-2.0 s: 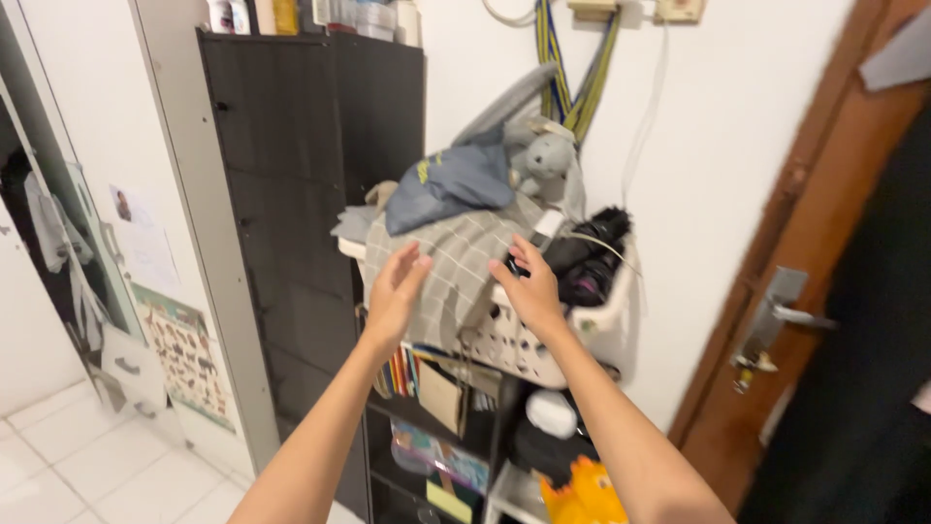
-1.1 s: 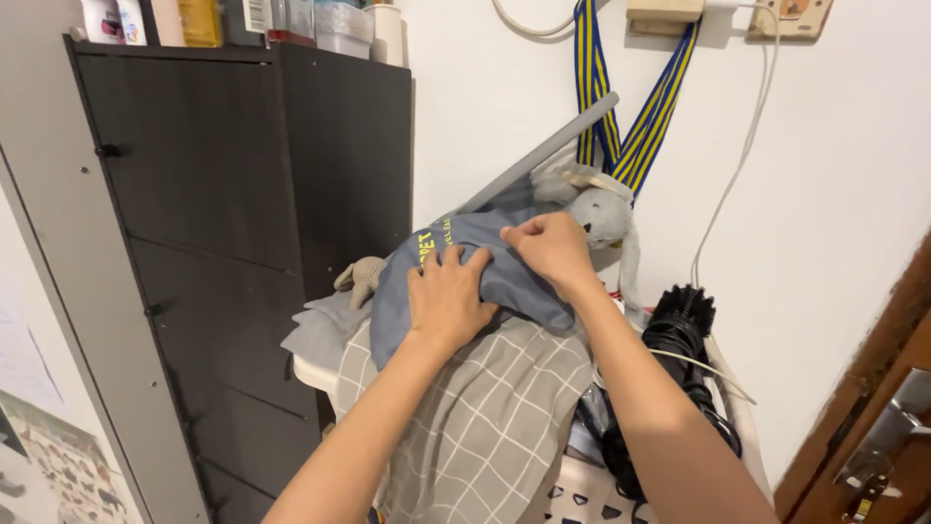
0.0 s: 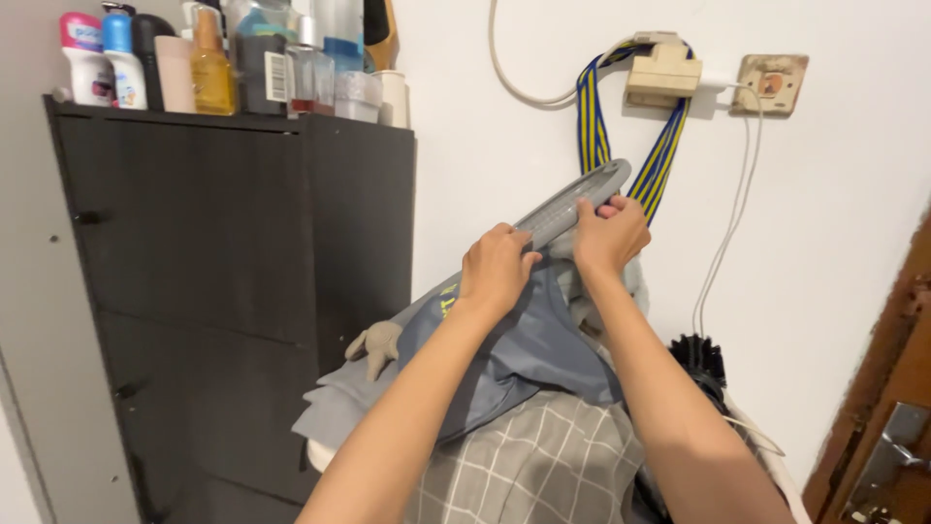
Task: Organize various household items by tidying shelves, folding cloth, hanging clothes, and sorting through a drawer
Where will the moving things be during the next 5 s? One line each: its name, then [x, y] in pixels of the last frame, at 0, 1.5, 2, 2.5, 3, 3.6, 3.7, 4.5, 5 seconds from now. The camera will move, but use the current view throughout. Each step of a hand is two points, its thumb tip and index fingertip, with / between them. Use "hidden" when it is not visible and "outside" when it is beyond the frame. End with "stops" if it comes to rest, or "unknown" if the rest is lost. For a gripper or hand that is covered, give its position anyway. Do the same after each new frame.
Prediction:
gray electric mosquito racket: [553, 221] [473, 162] [458, 132] [437, 136] [424, 152] [419, 148] stops
blue-gray pouch with yellow lettering: [509, 346] [509, 346] [509, 346] [509, 346] [509, 346] [509, 346] [509, 346] [506, 327] [505, 328]
beige crochet elephant ring rattle: [375, 345] [375, 345] [375, 345] [375, 345] [375, 345] [375, 345] [375, 345] [398, 334] [411, 327]
left hand: [533, 258]/[528, 241] [427, 165]/[417, 167] [414, 136]/[404, 139] [410, 124]/[403, 134] [400, 140]/[388, 147] [389, 168]/[385, 153] [392, 170]/[386, 154] [418, 366]/[417, 318] [410, 344]/[406, 309]
right hand: [584, 206]/[612, 202] [427, 275]/[438, 280] [434, 249]/[455, 249] [425, 251]/[441, 254] [417, 265]/[431, 272] [418, 253]/[441, 239] [418, 246]/[446, 229] [517, 280]/[560, 287] [527, 279]/[575, 290]

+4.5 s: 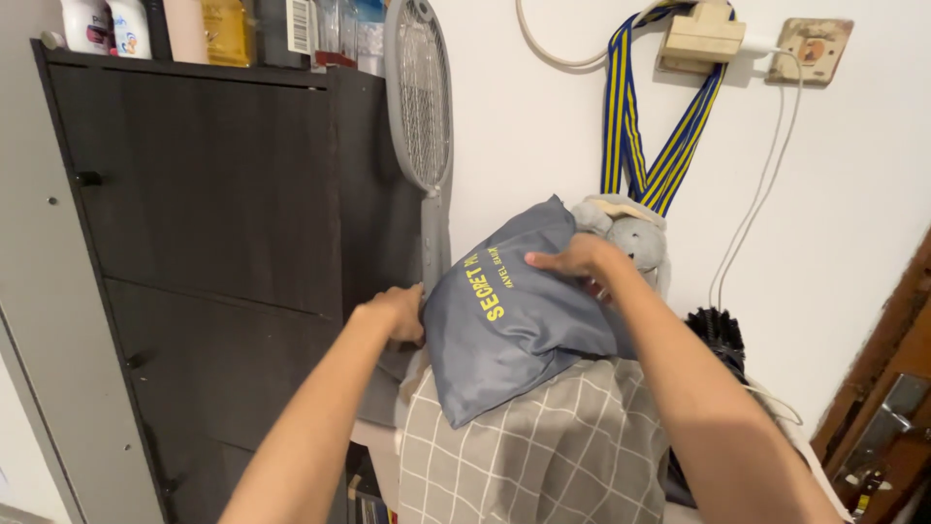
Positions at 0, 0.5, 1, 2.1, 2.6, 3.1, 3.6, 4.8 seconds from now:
blue-gray pouch with yellow lettering: [516, 309] [512, 308] [517, 311] [500, 282] [490, 260] [505, 254] [543, 327] [543, 327]
beige crochet elephant ring rattle: [411, 314] [419, 307] [429, 253] [652, 271] [601, 272] [598, 252] [704, 256] outside
gray plush bunny: [630, 237] [630, 237] [630, 237] [630, 237] [598, 228] [603, 204] [682, 191] outside
left hand: [424, 345]/[421, 297] [416, 324]/[412, 287] [431, 247]/[400, 241] [556, 333]/[560, 292] [476, 251]/[478, 230] [491, 263]/[492, 243] [562, 267]/[497, 222] outside
right hand: [529, 260]/[570, 268] [537, 258]/[583, 270] [500, 228]/[517, 214] [673, 261]/[680, 254] [613, 232]/[631, 242] [615, 208]/[617, 192] [705, 179]/[701, 165] outside

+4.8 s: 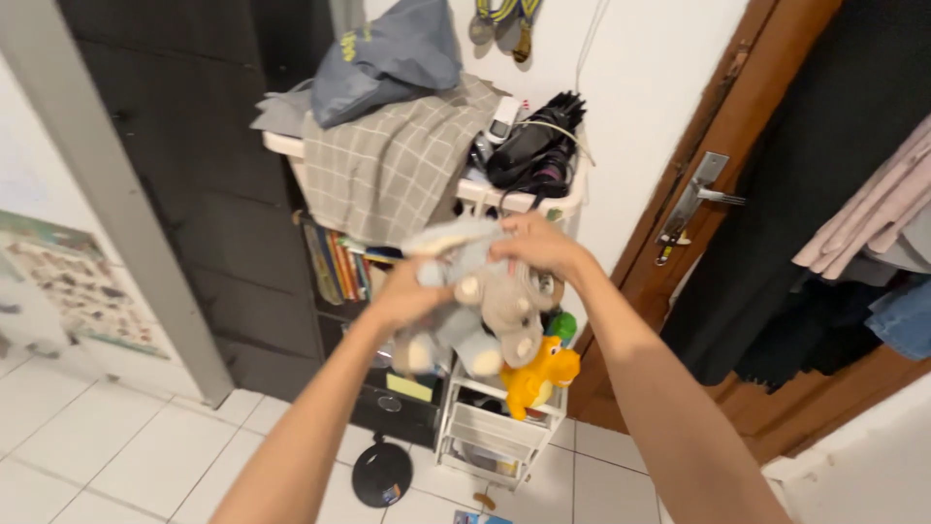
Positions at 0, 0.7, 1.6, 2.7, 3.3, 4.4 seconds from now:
beige crochet elephant ring rattle: [509, 306] [530, 304] [510, 325] [502, 320] [513, 312] [513, 312]
gray plush bunny: [454, 298] [508, 312] [495, 338] [485, 327] hidden [489, 312]
left hand: [471, 291]/[454, 267] [498, 304]/[495, 307] [510, 314]/[475, 315] [491, 314]/[467, 310] [513, 285]/[493, 287] [401, 162]/[388, 154]
right hand: [482, 257]/[483, 245] [527, 285]/[537, 283] [524, 314]/[524, 316] [525, 301]/[520, 304] [514, 289]/[531, 277] [451, 163]/[476, 134]

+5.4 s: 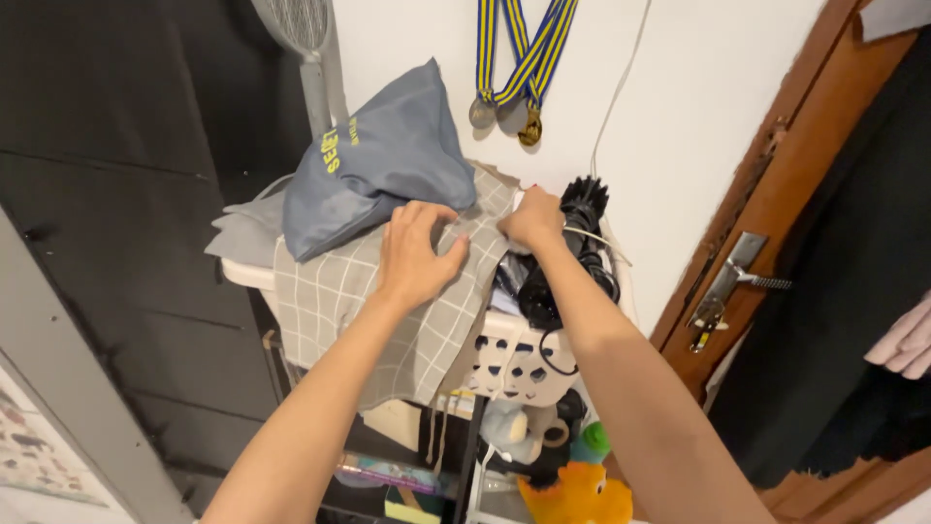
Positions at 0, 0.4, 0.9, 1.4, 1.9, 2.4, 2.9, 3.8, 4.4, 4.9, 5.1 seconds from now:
blue-gray pouch with yellow lettering: [378, 163] [378, 163] [378, 163] [378, 163] [378, 163] [378, 163] [378, 163] [378, 163] [405, 149] [347, 97] [311, 106]
white remote control: [516, 218] [515, 193] [519, 424] outside [491, 510] [492, 496] stops
left hand: [465, 243]/[453, 222] [428, 269]/[425, 280] [477, 365]/[496, 379] [512, 499]/[508, 486] outside/[497, 518] [486, 509]/[488, 500] [481, 476]/[475, 482] [366, 274]/[348, 249] [420, 223]/[406, 190] [347, 141]/[312, 109] [311, 124]/[284, 109]
right hand: [508, 225]/[527, 205] [510, 236]/[537, 196] [527, 486]/[541, 482] outside outside outside/[499, 511] [487, 503]/[496, 474] [413, 286]/[436, 246] [458, 178]/[521, 172] [351, 35]/[359, 17] [325, 29]/[344, 26]

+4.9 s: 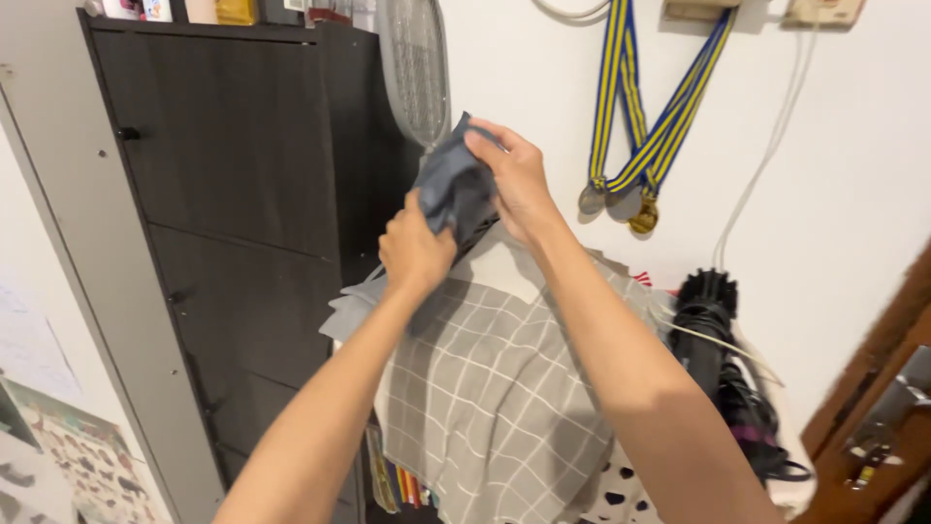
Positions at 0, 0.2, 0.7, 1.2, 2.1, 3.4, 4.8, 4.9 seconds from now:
blue-gray pouch with yellow lettering: [457, 189] [422, 197] [363, 199] [298, 283] stops
gray checked apron: [495, 386] [495, 386] [517, 378] [517, 377] [507, 342] [462, 294] outside outside
left hand: [450, 226]/[420, 196] [419, 210]/[396, 196] [392, 234]/[339, 205] [481, 283]/[458, 268] [471, 159]/[492, 156] [449, 112]/[464, 118] [608, 506]/[626, 455] outside/[608, 505]
right hand: [467, 136]/[474, 119] [445, 132]/[459, 126] [543, 227]/[565, 217] [566, 263]/[600, 273] [606, 238]/[616, 267] [580, 175]/[552, 181] [627, 389]/[541, 334] outside/[505, 386]

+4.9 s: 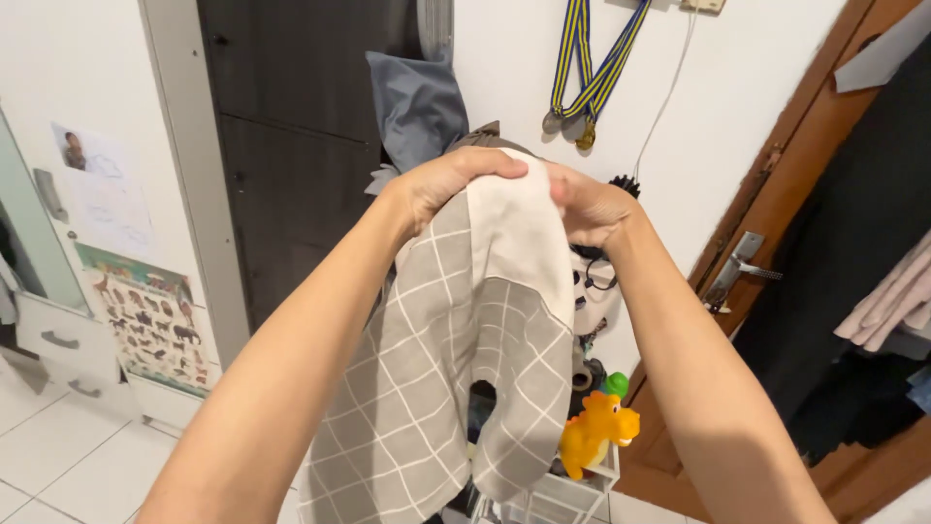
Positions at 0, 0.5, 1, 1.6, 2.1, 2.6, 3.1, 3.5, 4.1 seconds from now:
gray checked apron: [451, 335] [458, 283] [487, 255] [525, 248] [529, 289] [549, 293] [573, 269] [529, 283] [540, 266]
left hand: [530, 170]/[533, 181] [400, 243]/[389, 224] [348, 158]/[353, 141] [353, 104]/[369, 106] [530, 193]/[565, 192] [537, 194]/[556, 193] [510, 201]/[498, 182] [513, 159]/[510, 120] [479, 265]/[482, 253]
right hand: [541, 193]/[492, 167] [544, 163]/[553, 155] [657, 197]/[667, 180] [660, 140]/[630, 135] [549, 201]/[561, 162] [582, 194]/[599, 175] [655, 171]/[675, 164] [621, 236]/[608, 210] [557, 155]/[560, 174]

